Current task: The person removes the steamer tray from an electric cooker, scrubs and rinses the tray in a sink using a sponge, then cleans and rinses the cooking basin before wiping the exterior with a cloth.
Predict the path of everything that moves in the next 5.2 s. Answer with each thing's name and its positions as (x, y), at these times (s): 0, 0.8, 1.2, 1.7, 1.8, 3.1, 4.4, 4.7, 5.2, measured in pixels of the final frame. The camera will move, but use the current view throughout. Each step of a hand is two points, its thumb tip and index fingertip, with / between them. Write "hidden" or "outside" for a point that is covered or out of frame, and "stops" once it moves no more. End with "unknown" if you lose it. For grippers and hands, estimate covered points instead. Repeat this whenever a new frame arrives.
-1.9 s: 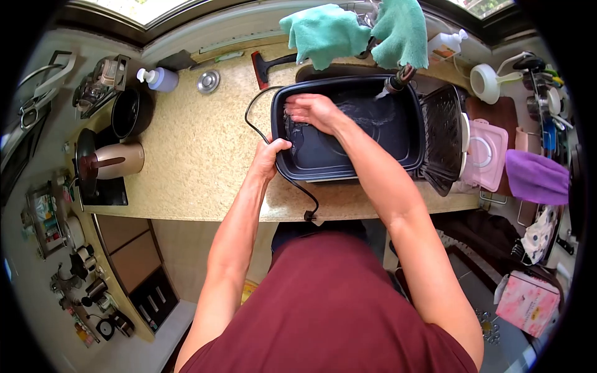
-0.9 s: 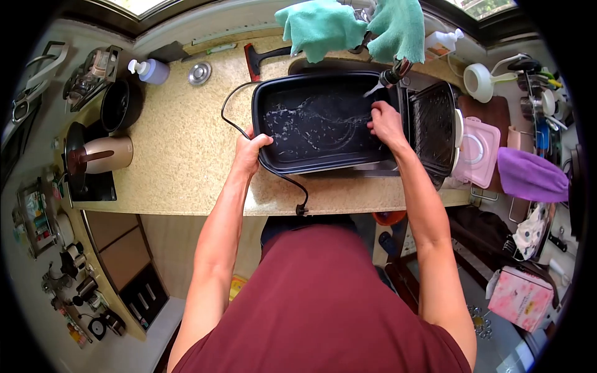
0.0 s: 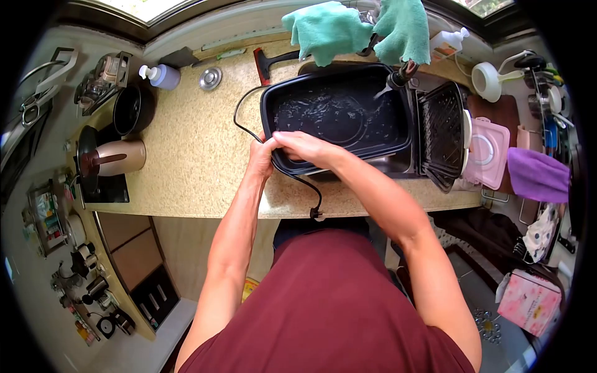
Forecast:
white electric cooker with black basin: (336, 118) (338, 119) (333, 120) (326, 120) (326, 120) (334, 129) (333, 124) (330, 124) (322, 125)
left hand: (281, 142)/(283, 130) (279, 143)/(283, 134) (277, 144)/(278, 130) (269, 144)/(273, 131) (269, 145)/(272, 131) (274, 148)/(277, 132) (275, 145)/(277, 134) (272, 144)/(274, 133) (267, 148)/(269, 132)
right hand: (276, 132)/(271, 142) (288, 124)/(284, 124) (316, 147)/(320, 151) (391, 66)/(385, 64) (386, 62)/(380, 62) (309, 96)/(307, 92) (285, 116)/(278, 120) (281, 154)/(274, 156) (367, 140)/(369, 139)

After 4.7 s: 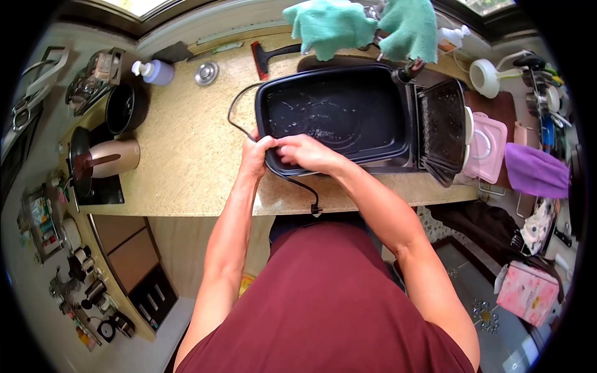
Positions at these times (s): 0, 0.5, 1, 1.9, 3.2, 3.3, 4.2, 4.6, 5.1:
white electric cooker with black basin: (333, 119) (324, 120) (320, 122) (315, 119) (317, 136) (322, 139) (363, 164) (354, 158) (359, 159)
left hand: (274, 140)/(275, 129) (269, 144)/(270, 128) (267, 144)/(268, 127) (260, 150)/(259, 133) (284, 190)/(238, 153) (291, 196)/(248, 160) (316, 221)/(318, 200) (301, 211)/(306, 180) (305, 203)/(318, 172)
right hand: (284, 150)/(275, 152) (369, 135)/(370, 134) (365, 96)/(364, 84) (393, 103)/(389, 101) (360, 131)/(347, 119) (359, 134)/(347, 118) (351, 143)/(346, 127) (377, 128)/(371, 119) (412, 93)/(415, 85)

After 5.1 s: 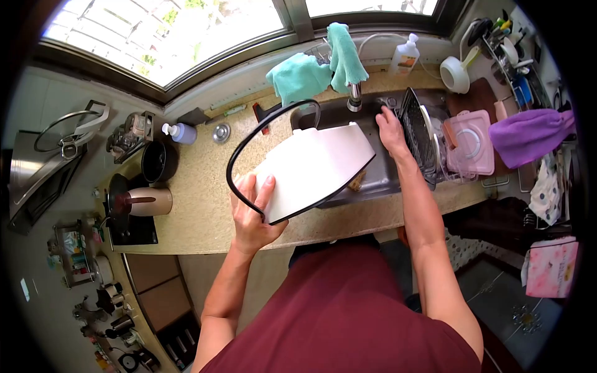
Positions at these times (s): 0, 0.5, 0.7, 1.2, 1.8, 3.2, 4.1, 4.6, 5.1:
white electric cooker with black basin: (310, 169) (304, 170) (296, 171) (286, 168) (280, 173) (294, 176) (295, 167) (295, 172) (289, 183)
mint green cloth: (345, 58) (339, 59) (352, 50) (332, 121) (355, 157) (358, 168) (296, 235) (336, 164) (391, 51)
left hand: (281, 211)/(272, 178) (272, 213)/(261, 180) (264, 214)/(249, 182) (253, 210)/(233, 176) (232, 203)/(211, 168) (235, 204)/(243, 197) (246, 196)/(253, 193) (236, 210)/(245, 201) (236, 213)/(237, 195)
right hand: (378, 114)/(382, 107) (325, 43)/(340, 22) (363, 37)/(363, 24) (337, 131)/(328, 121) (354, 130)/(338, 129) (361, 181)/(364, 162) (307, 236)/(303, 234) (367, 161)/(355, 153) (401, 40)/(392, 28)

